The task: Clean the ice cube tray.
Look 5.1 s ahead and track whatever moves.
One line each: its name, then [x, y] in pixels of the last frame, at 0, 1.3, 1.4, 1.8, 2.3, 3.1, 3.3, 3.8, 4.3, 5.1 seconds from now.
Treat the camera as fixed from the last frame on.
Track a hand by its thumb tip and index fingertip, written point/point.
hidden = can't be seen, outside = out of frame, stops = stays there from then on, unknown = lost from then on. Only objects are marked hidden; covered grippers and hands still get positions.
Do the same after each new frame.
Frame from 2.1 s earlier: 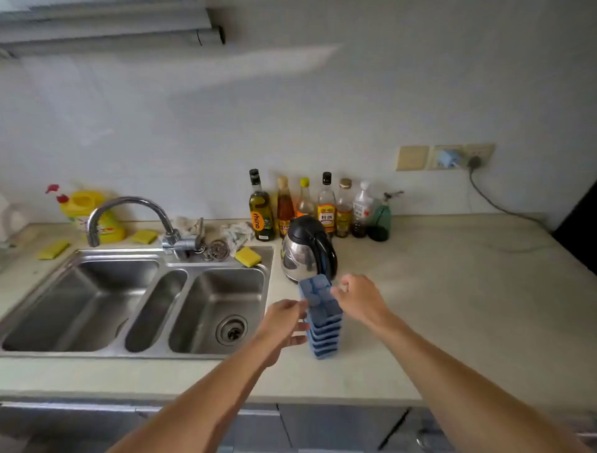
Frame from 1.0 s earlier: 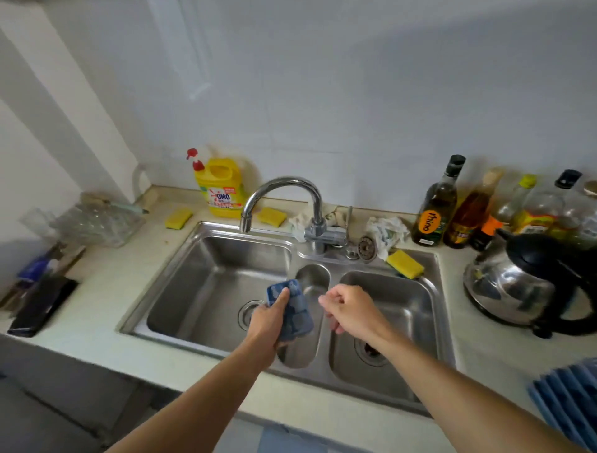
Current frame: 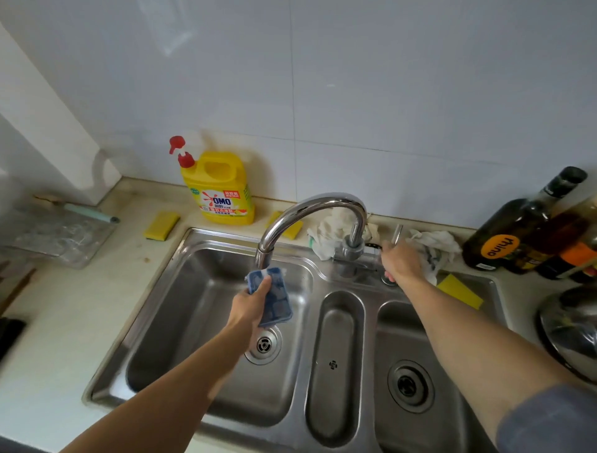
blue ice cube tray: [271, 297] [270, 293] [267, 294] [264, 291] [249, 270] [271, 290] [272, 292] [264, 295] [262, 287] [261, 276]
clear plastic tray lid: [271, 295] [268, 289] [266, 290] [265, 287] [281, 290] [344, 420] [346, 432] [346, 439] [369, 428] [369, 428]
left hand: [272, 280]/[270, 290] [276, 275]/[279, 286] [272, 274]/[277, 287] [277, 275]/[276, 289] [258, 247]/[260, 267] [281, 279]/[281, 277] [280, 279]/[278, 277] [271, 281]/[268, 280] [262, 274]/[265, 279] [254, 277]/[260, 273]
right hand: [387, 239]/[388, 259] [260, 288]/[274, 281] [257, 289]/[273, 283] [254, 287]/[272, 282] [276, 296]/[293, 290] [365, 446]/[373, 402] outside/[370, 408] [371, 441]/[369, 408] [267, 297]/[279, 291] [263, 291]/[261, 287]

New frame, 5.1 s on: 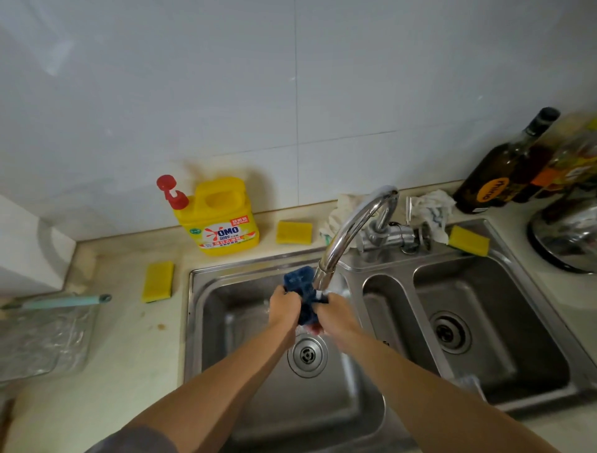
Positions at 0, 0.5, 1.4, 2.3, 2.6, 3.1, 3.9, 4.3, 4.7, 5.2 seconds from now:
blue ice cube tray: [303, 293] [312, 303] [317, 301] [304, 309] [310, 313] [315, 304] [323, 300] [313, 294] [319, 297] [310, 304]
left hand: [296, 298]/[299, 291] [305, 292]/[310, 289] [300, 313]/[310, 291] [282, 297]/[293, 292] [297, 298]/[299, 295] [296, 294]/[305, 300] [309, 308]/[313, 292] [294, 297]/[302, 286] [320, 305]/[309, 279] [301, 299]/[299, 283]
right hand: [314, 308]/[310, 305] [315, 301]/[311, 303] [329, 301]/[324, 296] [318, 310]/[312, 309] [325, 313]/[321, 317] [319, 296]/[324, 291] [338, 298]/[329, 297] [328, 300]/[317, 295] [333, 298]/[331, 298] [319, 302]/[316, 294]

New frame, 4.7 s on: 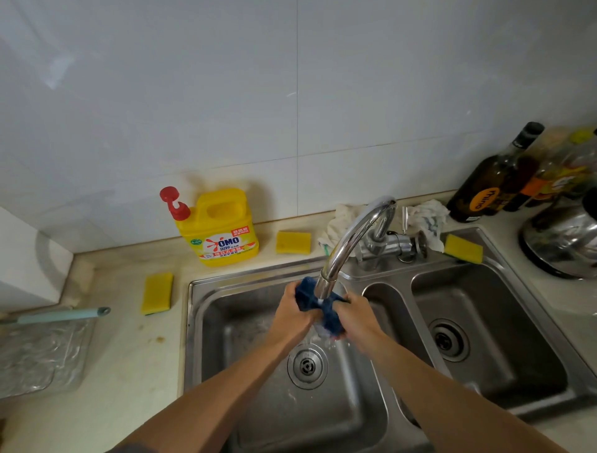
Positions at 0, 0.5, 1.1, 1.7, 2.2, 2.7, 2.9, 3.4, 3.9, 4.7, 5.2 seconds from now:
blue ice cube tray: [320, 306] [312, 313] [315, 320] [311, 313] [315, 310] [314, 306] [309, 305] [310, 309] [306, 311] [317, 334] [310, 310]
left hand: [321, 314]/[310, 288] [303, 308]/[300, 292] [305, 308]/[312, 316] [292, 307]/[301, 304] [301, 309]/[308, 304] [292, 313]/[302, 303] [291, 314]/[301, 304] [306, 313]/[294, 297] [300, 311]/[307, 296] [317, 304]/[319, 314] [291, 305]/[298, 295]
right hand: [334, 307]/[332, 307] [321, 311]/[318, 303] [327, 308]/[327, 298] [321, 303]/[321, 304] [326, 304]/[325, 299] [328, 307]/[319, 309] [323, 306]/[316, 307] [328, 308]/[324, 304] [314, 312]/[312, 296] [325, 312]/[320, 315] [322, 305]/[321, 302]

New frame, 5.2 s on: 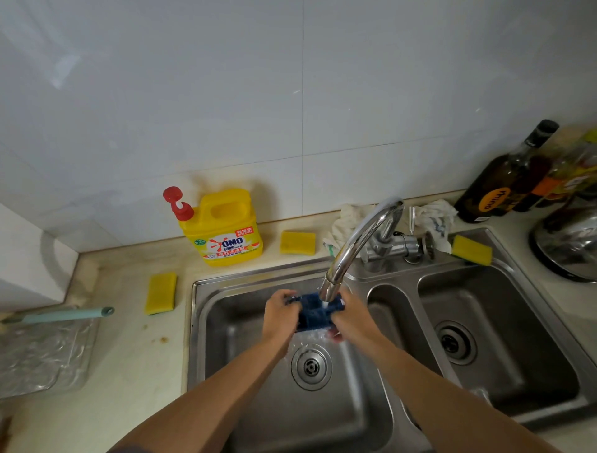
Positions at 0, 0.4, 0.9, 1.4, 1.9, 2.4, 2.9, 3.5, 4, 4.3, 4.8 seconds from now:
blue ice cube tray: [314, 312] [319, 312] [331, 313] [308, 312] [314, 312] [328, 315] [331, 329] [367, 323] [380, 336] [377, 358] [387, 318]
left hand: [295, 307]/[302, 296] [304, 295]/[310, 301] [290, 293]/[322, 308] [279, 289]/[296, 302] [288, 290]/[300, 302] [298, 295]/[313, 303] [301, 311]/[313, 320] [323, 342]/[324, 356] [332, 339]/[328, 349] [336, 346]/[333, 360] [344, 347]/[341, 351]
right hand: [327, 307]/[326, 304] [331, 301]/[327, 301] [351, 292]/[341, 298] [332, 299]/[323, 308] [338, 301]/[328, 309] [352, 292]/[339, 308] [345, 315]/[339, 324] [371, 346]/[376, 321] [384, 357]/[389, 334] [385, 374]/[387, 355] [390, 349]/[396, 325]

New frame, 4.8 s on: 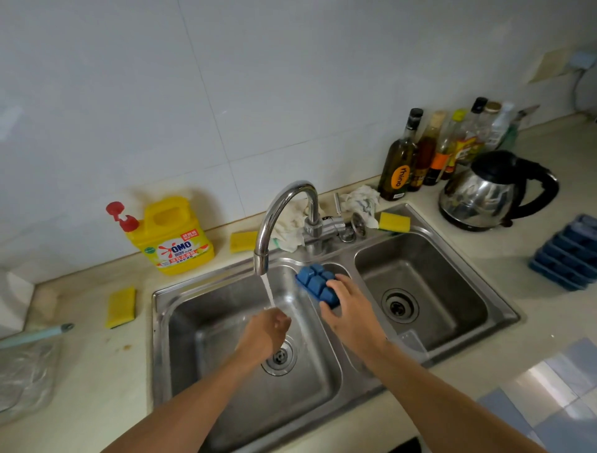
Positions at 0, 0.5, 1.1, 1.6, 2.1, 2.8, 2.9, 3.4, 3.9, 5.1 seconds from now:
blue ice cube tray: [320, 285] [406, 289] [486, 296] [505, 277] [532, 292] stops
blue ice cube tray: [586, 233] [586, 233] [586, 233] [586, 233] [586, 233] [577, 229] [564, 223] [406, 277] [303, 299] [268, 305]
clear plastic tray lid: [588, 228] [588, 228] [588, 228] [588, 228] [588, 228] [592, 223] [582, 217] [425, 270] [307, 290] [305, 271]
left hand: [287, 316]/[287, 321] [362, 297]/[364, 306] [450, 293]/[448, 288] [490, 265]/[488, 263] [518, 278]/[518, 278] [507, 273]/[510, 278] [506, 269]/[514, 275] [391, 270]/[416, 269] [272, 286]/[299, 291] [255, 276]/[274, 294]
right hand: [320, 305]/[325, 286] [419, 290]/[417, 273] [502, 299]/[503, 297] [539, 268]/[527, 277] outside outside [591, 234]/[593, 204] [436, 289]/[418, 269] [307, 309]/[309, 304] [306, 284]/[314, 281]

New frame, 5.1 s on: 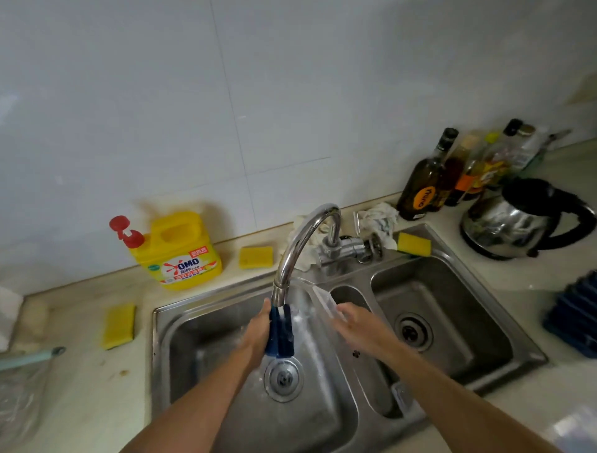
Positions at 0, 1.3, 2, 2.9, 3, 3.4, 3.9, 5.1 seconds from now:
blue ice cube tray: [279, 331] [289, 344] [287, 336] [288, 318] [292, 319] [273, 309] [273, 309] [275, 320]
clear plastic tray lid: [328, 305] [430, 401] [427, 385] stops
left hand: [267, 300]/[288, 321] [287, 327]/[284, 331] [274, 320]/[276, 320] [278, 329]/[284, 322] [276, 330]/[284, 321] [273, 322]/[267, 307] [268, 310]/[265, 296] [258, 322]/[264, 310]
right hand: [326, 316]/[332, 310] [448, 410]/[412, 365] [383, 362]/[356, 325] [303, 328]/[295, 309] [308, 327]/[302, 312] [279, 320]/[280, 317] [287, 321]/[280, 324] [280, 320]/[286, 316]

